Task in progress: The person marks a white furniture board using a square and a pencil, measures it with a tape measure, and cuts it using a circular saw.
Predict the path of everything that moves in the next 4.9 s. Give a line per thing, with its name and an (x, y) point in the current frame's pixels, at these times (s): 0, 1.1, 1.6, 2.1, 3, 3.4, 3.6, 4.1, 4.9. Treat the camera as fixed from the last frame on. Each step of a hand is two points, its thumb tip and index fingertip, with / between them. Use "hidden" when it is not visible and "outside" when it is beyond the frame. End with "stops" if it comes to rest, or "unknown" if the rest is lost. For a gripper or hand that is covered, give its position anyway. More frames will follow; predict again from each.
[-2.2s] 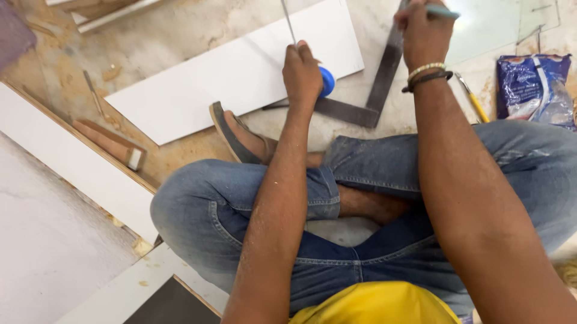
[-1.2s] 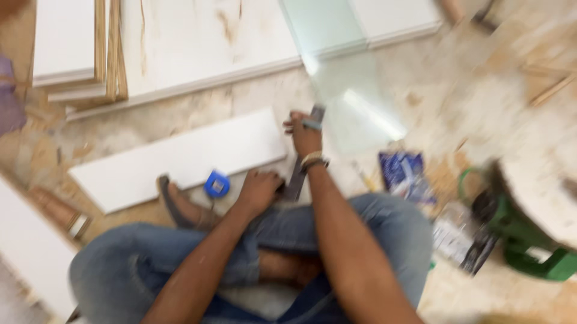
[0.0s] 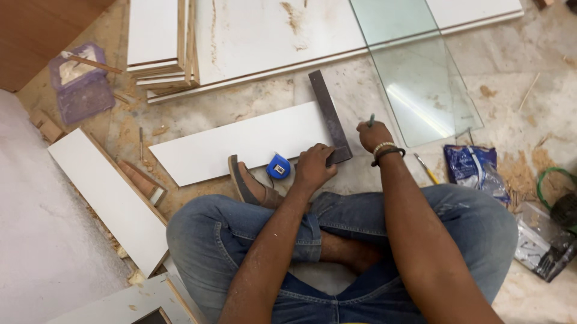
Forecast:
dark metal try square: (330, 119) (324, 118) (326, 108) (325, 108) (324, 108) (324, 108) (323, 108) (324, 109) (331, 114)
light blue pencil: (371, 121) (344, 144) (346, 137) (363, 124) (351, 137) (350, 137) (350, 138) (376, 111) (356, 142)
left hand: (335, 167)/(333, 149) (325, 168)/(329, 129) (327, 161)/(329, 130) (327, 163)/(329, 133) (332, 161)/(328, 119) (332, 161)/(327, 119) (331, 162)/(326, 120) (329, 162)/(326, 122) (321, 119)/(304, 97)
right hand: (359, 126)/(361, 131) (337, 146)/(340, 160) (336, 142)/(345, 157) (354, 127)/(355, 139) (343, 143)/(346, 156) (343, 144)/(343, 153) (342, 145)/(343, 154) (367, 118)/(361, 124) (346, 148)/(347, 161)

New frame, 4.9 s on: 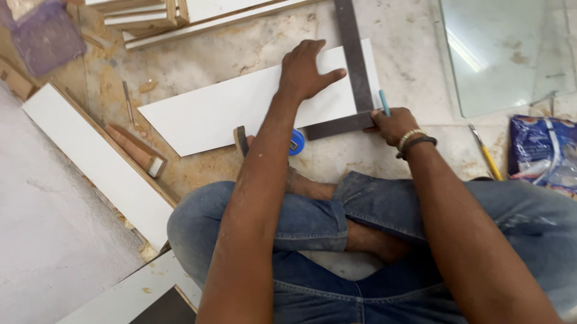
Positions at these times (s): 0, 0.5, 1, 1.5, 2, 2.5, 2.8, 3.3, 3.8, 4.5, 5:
dark metal try square: (355, 65) (348, 89) (345, 84) (345, 87) (344, 90) (343, 92) (343, 92) (344, 94) (342, 93) (345, 93) (347, 82)
light blue pencil: (385, 105) (377, 118) (374, 115) (371, 115) (369, 126) (369, 127) (367, 127) (368, 129) (367, 126) (367, 124) (373, 120)
left hand: (344, 75)/(322, 44) (344, 49)/(332, 57) (337, 49)/(327, 59) (337, 51)/(325, 56) (340, 52)/(327, 53) (340, 58)/(326, 65) (339, 58)/(326, 64) (340, 60)/(327, 59) (335, 60)/(322, 60) (339, 60)/(326, 62) (353, 85)/(328, 43)
right hand: (372, 112)/(372, 128) (363, 122)/(365, 139) (361, 123)/(369, 140) (356, 126)/(363, 142) (356, 126)/(356, 137) (356, 129)/(357, 139) (356, 127)/(355, 139) (357, 128)/(356, 138) (354, 127)/(357, 138) (355, 131)/(360, 142) (360, 124)/(360, 133)

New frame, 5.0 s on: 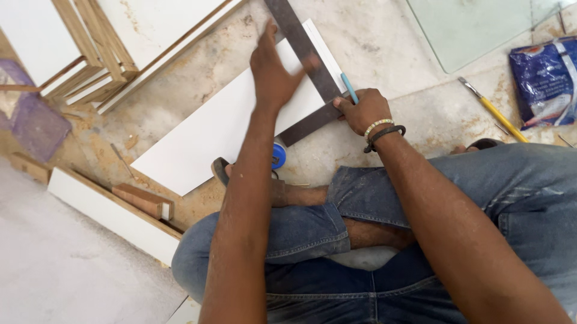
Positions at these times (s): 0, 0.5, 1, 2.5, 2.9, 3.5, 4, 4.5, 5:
light blue pencil: (351, 90) (357, 84) (363, 74) (343, 38) (337, 37) (340, 36) (338, 35) (358, 35) (315, 25)
left hand: (314, 60)/(270, 21) (330, 130)/(310, 67) (328, 126)/(308, 68) (332, 124)/(320, 71) (335, 124)/(317, 71) (333, 120)/(320, 73) (329, 122)/(310, 64) stops
right hand: (336, 100)/(342, 108) (337, 98)/(345, 106) (344, 87)/(354, 97) (326, 59)/(342, 52) (323, 62)/(342, 56) (323, 63)/(344, 54) (321, 64)/(342, 55) (361, 1)/(354, 18) (316, 28)/(301, 19)

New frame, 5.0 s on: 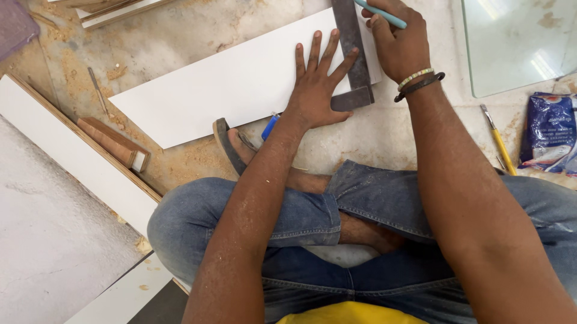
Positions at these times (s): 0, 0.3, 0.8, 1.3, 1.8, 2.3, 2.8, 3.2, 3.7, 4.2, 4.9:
dark metal try square: (352, 45) (356, 44) (352, 37) (349, 35) (352, 42) (355, 35) (346, 27) (349, 22) (427, 12) stops
light blue pencil: (381, 14) (394, 39) (380, 13) (381, 17) (398, 94) (458, 48) hidden hidden hidden hidden hidden
white board with one angled end: (245, 76) (245, 76) (245, 76) (245, 76) (245, 76) (245, 76) (248, 64) (249, 60) (277, 55) stops
left hand: (349, 116)/(358, 49) (349, 115)/(360, 48) (348, 116)/(360, 49) (348, 114)/(359, 47) (348, 110)/(355, 43) (344, 111)/(334, 36) (343, 106)/(342, 29) (342, 102)/(341, 28) (353, 121)/(343, 47) (537, 40)/(504, 28) (438, 86)/(416, 22)
right hand: (382, 17)/(369, 2) (389, 35)/(379, 30) (378, 15)/(369, 2) (378, 22)/(371, 13) (391, 97)/(387, 89) (440, 56)/(442, 51) (437, 97)/(439, 67) (504, 122)/(510, 98) outside outside outside

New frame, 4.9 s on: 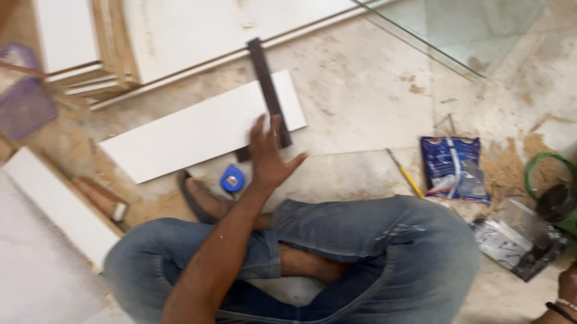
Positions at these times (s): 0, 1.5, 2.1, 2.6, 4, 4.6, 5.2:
dark metal try square: (269, 93) (251, 102) (252, 98) (255, 101) (255, 107) stops
green circular saw: (561, 205) (372, 124) (371, 119) (371, 115) (372, 107) (370, 104) (360, 83)
left hand: (313, 150)/(283, 110) (294, 156)/(274, 106) (296, 150)/(275, 103) stops
right hand: outside (370, 134)/(347, 145) (368, 123)/(348, 136) (369, 119)/(353, 140) (370, 107)/(353, 130) (366, 103)/(351, 126) (351, 79)/(338, 108)

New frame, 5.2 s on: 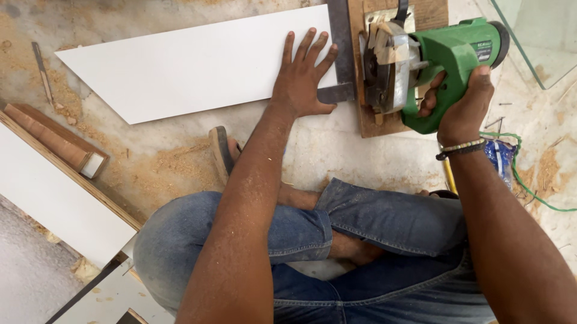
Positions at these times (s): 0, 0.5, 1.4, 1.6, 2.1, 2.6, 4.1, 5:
dark metal try square: (342, 43) (341, 37) (339, 33) (340, 34) (340, 33) (328, 32) (339, 61) (336, 61)
green circular saw: (426, 63) (425, 29) outside outside (421, 0) (501, 64) (421, 128) (419, 100)
left hand: (331, 108)/(336, 45) (330, 106)/(334, 43) (330, 106)/(334, 42) (330, 107)/(333, 42) (329, 107)/(333, 43) (316, 115)/(321, 53) (319, 122)/(331, 59) (318, 121)/(329, 57)
right hand: (489, 66)/(438, 87) (494, 27)/(439, 52) outside/(444, 8) outside/(444, 3) outside/(438, 9) outside/(510, 95) (478, 141)/(433, 144) (485, 116)/(431, 126)

